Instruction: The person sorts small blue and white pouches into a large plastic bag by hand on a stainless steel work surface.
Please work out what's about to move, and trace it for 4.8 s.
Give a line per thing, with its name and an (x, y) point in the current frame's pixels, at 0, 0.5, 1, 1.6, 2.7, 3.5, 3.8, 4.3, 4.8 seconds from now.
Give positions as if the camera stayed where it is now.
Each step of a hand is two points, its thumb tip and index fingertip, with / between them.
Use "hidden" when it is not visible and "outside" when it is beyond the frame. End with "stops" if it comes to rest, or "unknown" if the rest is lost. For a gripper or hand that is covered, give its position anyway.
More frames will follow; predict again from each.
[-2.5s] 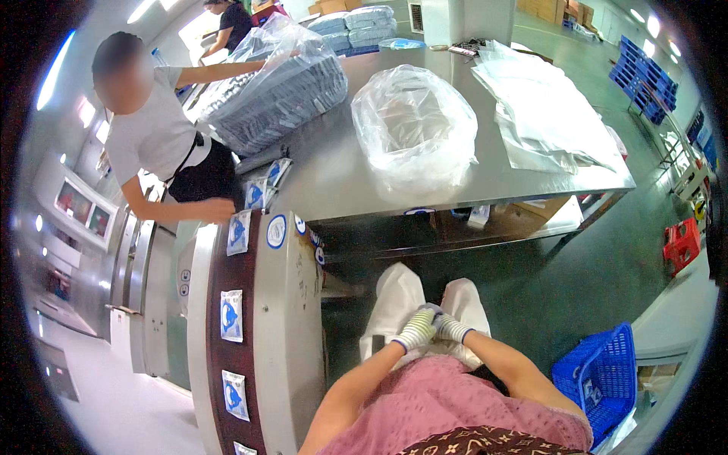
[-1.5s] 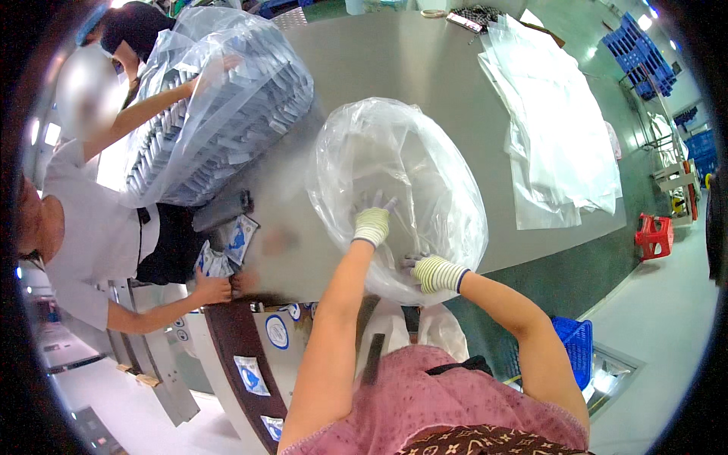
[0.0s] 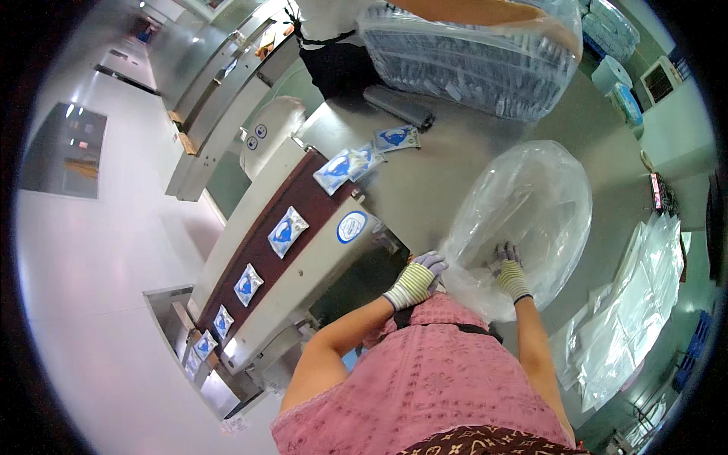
large clear plastic bag: (518, 227) (530, 232) (543, 228) (543, 228) (543, 228) (543, 228) (543, 228) (543, 228) (532, 223)
bunch of blue and white pouches: (248, 284) (266, 251) (336, 168) (409, 192) (506, 279) (465, 231) (423, 244) (485, 223) (579, 209)
left hand: (435, 275)/(445, 265) (291, 240)/(285, 232) (342, 188)/(337, 171) (403, 201)/(407, 187) (474, 314)/(486, 263) (454, 240)/(462, 232) (398, 253)/(422, 241) (457, 229)/(482, 236) (567, 214)/(576, 194)
right hand: (492, 271)/(501, 247) (494, 225)/(497, 210) (415, 208)/(415, 197) (413, 188)/(410, 183) (511, 269)/(511, 261) (480, 249)/(472, 240) (456, 278)/(460, 268) (492, 238)/(492, 232) (486, 277)/(498, 247)

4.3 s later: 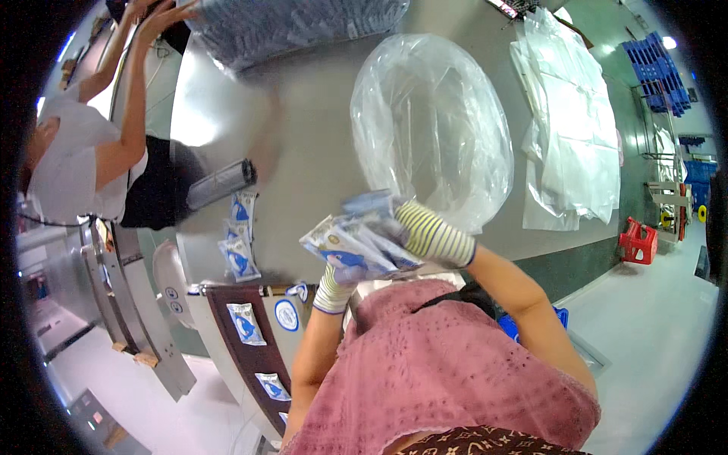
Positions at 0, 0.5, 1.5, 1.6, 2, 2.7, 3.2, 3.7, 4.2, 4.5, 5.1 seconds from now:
large clear plastic bag: (432, 131) (414, 150) (439, 137) (447, 135) (453, 132) (440, 137) (422, 137) (408, 161) (407, 163) (410, 159) (412, 151)
bunch of blue and white pouches: (362, 239) (447, 90) (428, 70) (433, 68) (435, 68) (421, 69) (422, 58) (415, 74) stops
bunch of blue and white pouches: (239, 250) (239, 250) (239, 250) (239, 250) (237, 271) (260, 233) (445, 89) (441, 102) (421, 109) stops
left hand: (345, 271)/(374, 238) (435, 114)/(427, 88) (219, 285)/(208, 278) (217, 286)/(207, 280) (248, 282)/(234, 268) (277, 235)/(263, 227) (437, 121)/(428, 88) (434, 134)/(437, 113) (425, 185)/(421, 167) (421, 210)/(428, 197) (269, 278)/(263, 266)
right hand: (386, 223)/(383, 212) (419, 233)/(405, 199) (428, 113)/(426, 95) (434, 110)/(432, 93) (440, 111)/(437, 94) (422, 117)/(426, 101) (421, 123)/(419, 105) (407, 224)/(398, 205) (423, 164)/(415, 155) (419, 156)/(413, 145) (436, 151)/(431, 134)

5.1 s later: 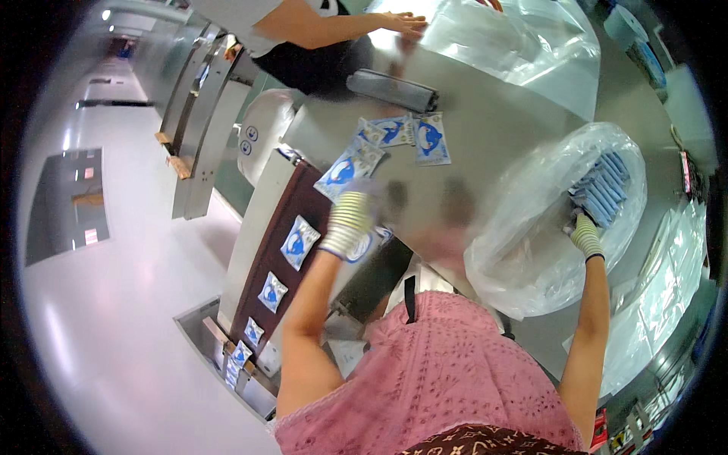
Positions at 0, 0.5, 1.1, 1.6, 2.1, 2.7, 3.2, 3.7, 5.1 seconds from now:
large clear plastic bag: (557, 222) (557, 222) (557, 222) (557, 222) (557, 222) (557, 222) (557, 222) (567, 203) (553, 216)
bunch of blue and white pouches: (595, 201) (605, 204) (599, 202) (596, 201) (595, 195) (594, 186) stops
bunch of blue and white pouches: (350, 171) (363, 164) (390, 144) (466, 156) (474, 196) (569, 227) (576, 225) (584, 203) (568, 216)
bunch of blue and white pouches: hidden hidden hidden hidden (391, 157) (391, 157) (391, 157) (391, 157) (419, 174)
left hand: (377, 202)/(381, 188) (362, 174)/(352, 154) (395, 156)/(384, 138) (468, 169)/(451, 140) (480, 204)/(477, 180) (563, 237)/(580, 220) (561, 226)/(581, 207) (527, 270)/(528, 265) (407, 196)/(395, 158)
right hand: (567, 229)/(575, 214) (574, 229)/(584, 211) (566, 224)/(579, 208) (562, 223)/(571, 212) (558, 220)/(567, 212) (575, 204)/(570, 200) (563, 244)/(596, 212) (593, 222)/(605, 192) (559, 239)/(584, 202)

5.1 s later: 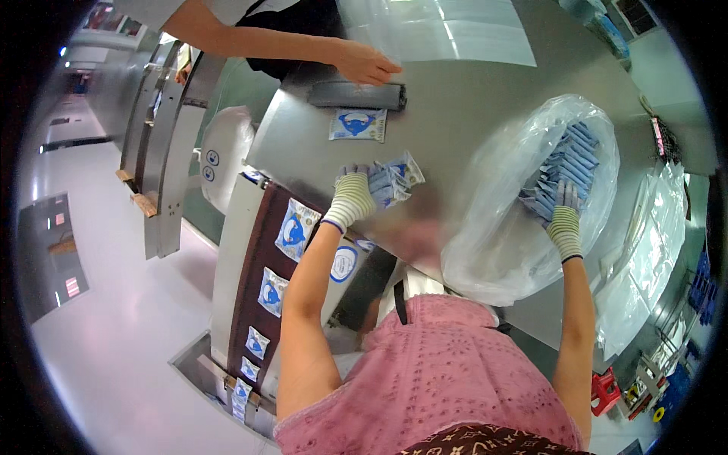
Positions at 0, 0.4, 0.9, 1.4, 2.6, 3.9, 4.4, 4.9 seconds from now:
bunch of blue and white pouches: (548, 198) (543, 199) (546, 199) (562, 194) stops
bunch of blue and white pouches: (391, 181) (435, 213) (507, 218) (545, 234) (541, 223) (544, 227) (550, 223) (550, 223)
bunch of blue and white pouches: hidden hidden (330, 169) (330, 169) (330, 169) (405, 185) (532, 254) (535, 260)
left hand: (381, 204)/(363, 166) (419, 228)/(429, 195) (480, 242)/(490, 199) (527, 234)/(543, 221) (303, 182)/(302, 164) (395, 211)/(392, 170) (514, 268)/(531, 250) (519, 265)/(530, 251)
right hand: (542, 221)/(563, 181) (539, 222)/(557, 181) (535, 216)/(552, 179) (476, 302)/(475, 293) (520, 257)/(528, 246) (519, 261)/(529, 249) (524, 297)/(533, 296) (532, 284)/(557, 254)

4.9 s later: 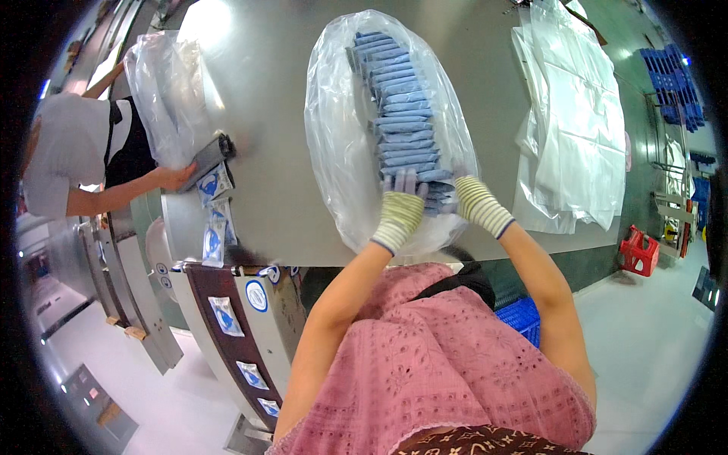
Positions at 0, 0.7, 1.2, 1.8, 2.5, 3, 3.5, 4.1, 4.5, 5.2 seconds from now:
bunch of blue and white pouches: (423, 191) (401, 182) (418, 181) (424, 182) (402, 178) stops
bunch of blue and white pouches: (217, 231) (217, 231) (217, 231) (234, 219) (280, 195) (275, 220) (293, 234) (409, 180) (401, 219) (407, 210)
small bunch of blue and white pouches: hidden hidden hidden (162, 224) (162, 224) (184, 206) (201, 230) hidden hidden hidden
left hand: (419, 205)/(420, 186) (410, 267)/(410, 252) (232, 278)/(224, 271) (251, 232)/(230, 218) (266, 205)/(269, 207) (249, 179)/(236, 175) (315, 254)/(319, 220) (407, 220)/(411, 176) (399, 238)/(395, 196) (406, 224)/(387, 183)
right hand: (440, 214)/(450, 169) (424, 192)/(407, 156) (431, 202)/(419, 154) (438, 204)/(427, 153) (298, 205)/(295, 185) (290, 221)/(292, 208) (321, 251)/(319, 225) (418, 198)/(420, 167) (423, 240)/(418, 214) (496, 176)/(462, 165)

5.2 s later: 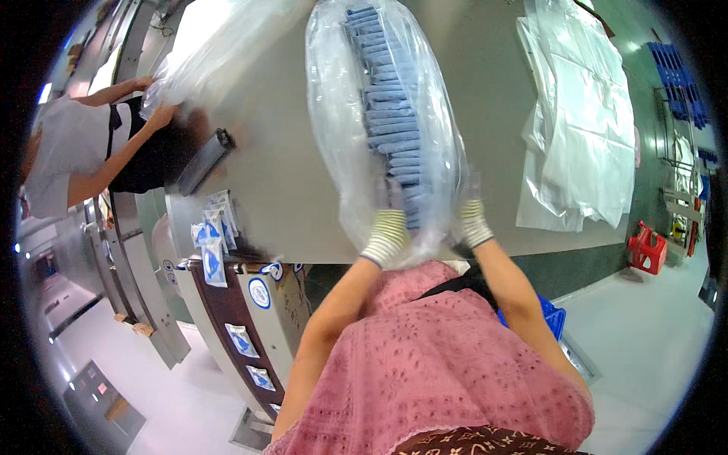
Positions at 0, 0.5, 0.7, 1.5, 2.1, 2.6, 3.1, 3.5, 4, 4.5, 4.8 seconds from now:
large clear plastic bag: (389, 131) (391, 121) (375, 128) (366, 123) (366, 123) (384, 130) (391, 123) (392, 126) (372, 133) (367, 132) (367, 132)
bunch of blue and white pouches: (394, 129) (410, 118) (401, 126) stops
bunch of blue and white pouches: (409, 207) (391, 217) stops
bunch of blue and white pouches: (217, 225) (217, 225) (217, 225) (246, 203) (251, 211) (378, 200) (365, 216) (375, 218) (384, 211) stops
blue and white pouch: hidden hidden hidden hidden (311, 183) (305, 188) (299, 192) (367, 195) hidden hidden hidden
bunch of blue and white pouches: hidden hidden hidden hidden hidden (217, 236) (217, 236) (217, 236) (217, 236) (228, 240) (241, 216)
left hand: (410, 220)/(391, 179) (383, 118)/(369, 100) (347, 158)/(344, 141) (249, 210)/(244, 202) (276, 221)/(268, 193) (380, 214)/(374, 190) (381, 217)/(375, 201) (356, 199)/(339, 192) (334, 223)/(319, 213) (216, 270)/(211, 262) (236, 222)/(237, 216)
right hand: (500, 175)/(466, 161) (453, 105)/(456, 103) (387, 203)/(384, 190) (253, 205)/(266, 190) (292, 209)/(293, 195) (379, 244)/(388, 225) (308, 183)/(302, 174) (374, 224)/(361, 193) (399, 224)/(377, 191) (264, 243)/(266, 221) (251, 229)/(259, 212)

